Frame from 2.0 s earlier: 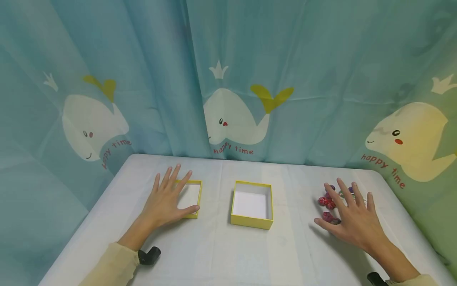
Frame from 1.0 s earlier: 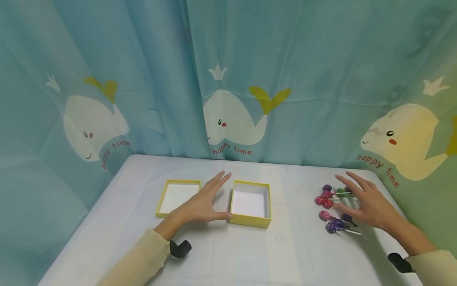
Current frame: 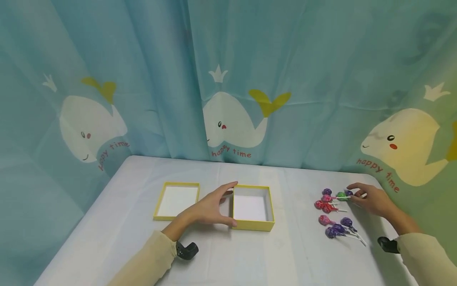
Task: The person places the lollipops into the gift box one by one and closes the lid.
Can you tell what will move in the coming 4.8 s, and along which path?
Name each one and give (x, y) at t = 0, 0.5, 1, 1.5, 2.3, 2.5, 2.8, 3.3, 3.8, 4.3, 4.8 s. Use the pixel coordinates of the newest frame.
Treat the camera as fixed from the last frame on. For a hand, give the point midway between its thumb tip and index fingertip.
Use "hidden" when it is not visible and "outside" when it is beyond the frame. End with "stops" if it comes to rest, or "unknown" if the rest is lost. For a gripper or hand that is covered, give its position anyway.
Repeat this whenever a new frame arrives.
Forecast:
purple lollipop: (348, 193) (349, 193) (348, 181) (326, 171) (270, 179) (259, 186) (247, 198) (242, 211) stops
right hand: (350, 195) (351, 196) (348, 183) (325, 175) (269, 182) (258, 188) (247, 201) (241, 214) (241, 218) (241, 218) (246, 211)

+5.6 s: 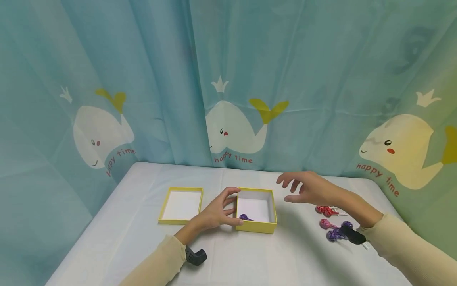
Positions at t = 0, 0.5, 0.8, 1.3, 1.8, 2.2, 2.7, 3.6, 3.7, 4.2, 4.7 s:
green lollipop: (340, 200) (340, 200) (340, 200) (340, 200) (340, 200) (339, 199) (342, 199) (343, 184) (339, 183) (319, 177) (289, 179)
right hand: (281, 194) (317, 192) (332, 195) (339, 202) (339, 203) (341, 202) (344, 202) (343, 186) (340, 185) (318, 179) (290, 180)

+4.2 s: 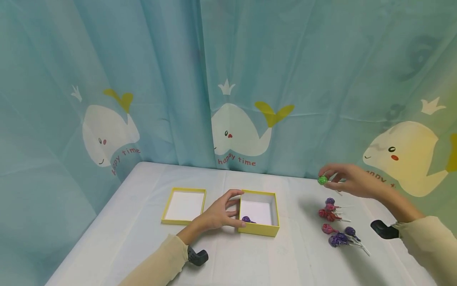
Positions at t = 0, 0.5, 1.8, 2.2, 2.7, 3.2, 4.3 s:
green lollipop: (323, 180) (293, 181) (251, 203) (248, 210) (246, 214) stops
right hand: (322, 183) (293, 183) (251, 207) (247, 213) (245, 216) (245, 217) (253, 209)

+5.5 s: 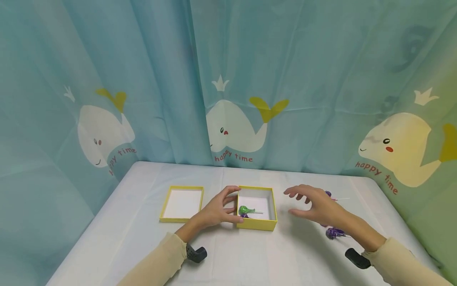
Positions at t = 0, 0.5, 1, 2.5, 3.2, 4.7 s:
purple lollipop: (331, 233) (331, 233) (331, 233) (331, 233) (330, 221) (275, 182)
right hand: (287, 204) (316, 219) (324, 225) (331, 236) (330, 224) (274, 186)

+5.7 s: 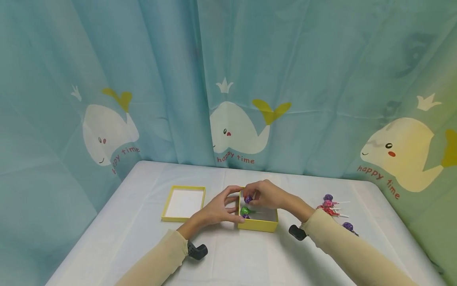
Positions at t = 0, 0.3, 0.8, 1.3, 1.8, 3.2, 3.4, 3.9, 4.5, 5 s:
right hand: (246, 201) (246, 204) (244, 206) (243, 206) (244, 206) (254, 202) (262, 200) (294, 203) (324, 214) (335, 219)

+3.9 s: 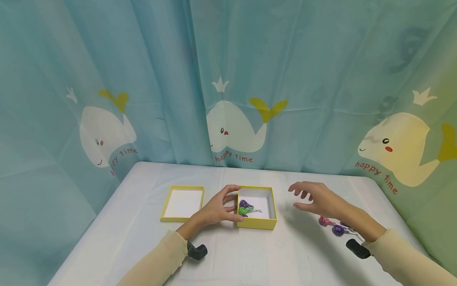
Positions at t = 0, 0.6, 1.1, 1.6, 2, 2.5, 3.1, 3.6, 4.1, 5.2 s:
purple lollipop: (345, 224) (345, 224) (345, 224) (345, 224) (345, 224) (346, 222) (346, 223) (347, 223) (348, 218) (345, 210)
right hand: (292, 200) (322, 211) (333, 215) (344, 221) (344, 223) (344, 225) (344, 226) (344, 226) (347, 221) (343, 215)

